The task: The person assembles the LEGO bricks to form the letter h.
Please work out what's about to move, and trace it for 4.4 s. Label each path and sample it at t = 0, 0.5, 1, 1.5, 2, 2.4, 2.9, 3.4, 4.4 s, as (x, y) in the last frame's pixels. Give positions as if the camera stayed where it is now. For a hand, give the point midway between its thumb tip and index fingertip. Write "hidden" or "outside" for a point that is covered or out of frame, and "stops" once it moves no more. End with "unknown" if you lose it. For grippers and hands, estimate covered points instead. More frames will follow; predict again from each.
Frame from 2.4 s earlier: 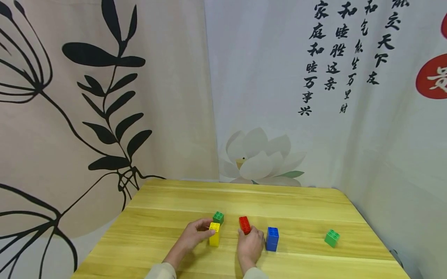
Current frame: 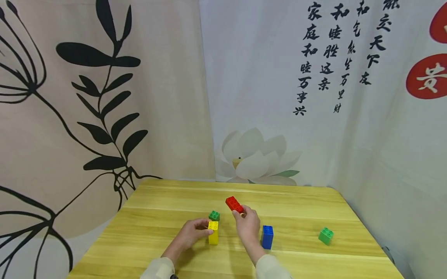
long red brick: (235, 205) (246, 198) (255, 200) (260, 205) (265, 209) (268, 213) (267, 216) (263, 219) (260, 223)
tall yellow brick: (213, 232) (219, 233) (224, 233) (232, 234) (241, 235) (247, 236) (251, 236) stops
left hand: (209, 227) (215, 227) (220, 228) (229, 228) (237, 229) (242, 230) (247, 230) stops
right hand: (233, 209) (246, 200) (257, 202) (261, 207) (267, 210) (269, 213) (268, 216) (264, 218) (261, 221)

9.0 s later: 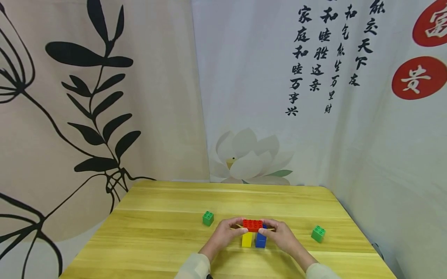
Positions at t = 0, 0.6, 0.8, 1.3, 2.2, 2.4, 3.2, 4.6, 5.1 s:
long red brick: (252, 226) (253, 225) (252, 225) (252, 226) (239, 225) (237, 225) stops
tall yellow brick: (247, 239) (247, 239) (247, 239) (247, 239) (234, 239) (232, 239) stops
tall blue brick: (261, 239) (261, 239) (261, 239) (261, 240) (249, 239) (246, 239) stops
left hand: (243, 223) (244, 224) (244, 224) (243, 225) (230, 224) (228, 224) (225, 225) (208, 214) (201, 211)
right hand: (254, 224) (255, 225) (255, 225) (254, 225) (241, 224) (239, 224) (236, 225) (242, 224) (241, 226)

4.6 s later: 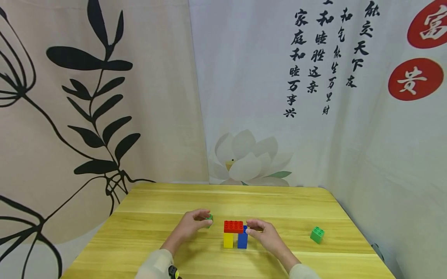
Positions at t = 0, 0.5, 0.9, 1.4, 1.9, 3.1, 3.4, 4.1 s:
left hand: (208, 216) (200, 212) (199, 211) (200, 210) (200, 210) (202, 216) stops

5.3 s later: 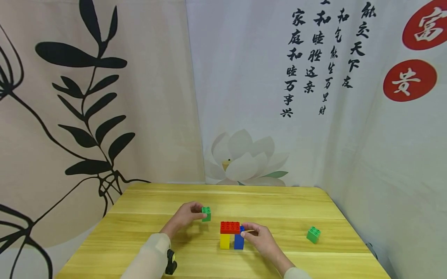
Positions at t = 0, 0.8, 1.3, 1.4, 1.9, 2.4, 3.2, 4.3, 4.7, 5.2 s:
small green brick: (206, 214) (210, 212) (215, 213) (215, 213) (221, 216) (224, 218) stops
left hand: (202, 212) (205, 210) (209, 210) (210, 211) (216, 214) (220, 216) (221, 218) stops
right hand: (237, 228) (237, 229) (236, 229) (236, 229) (236, 229) (236, 229) (236, 229) (236, 229) (236, 229) (250, 219)

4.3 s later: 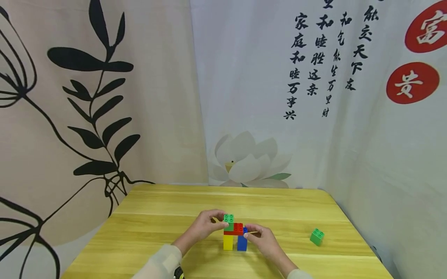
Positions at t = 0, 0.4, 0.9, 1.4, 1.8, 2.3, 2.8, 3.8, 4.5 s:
right hand: (239, 230) (240, 230) (254, 220) (265, 214) (284, 208) (307, 209) (320, 218) (314, 232) (312, 231)

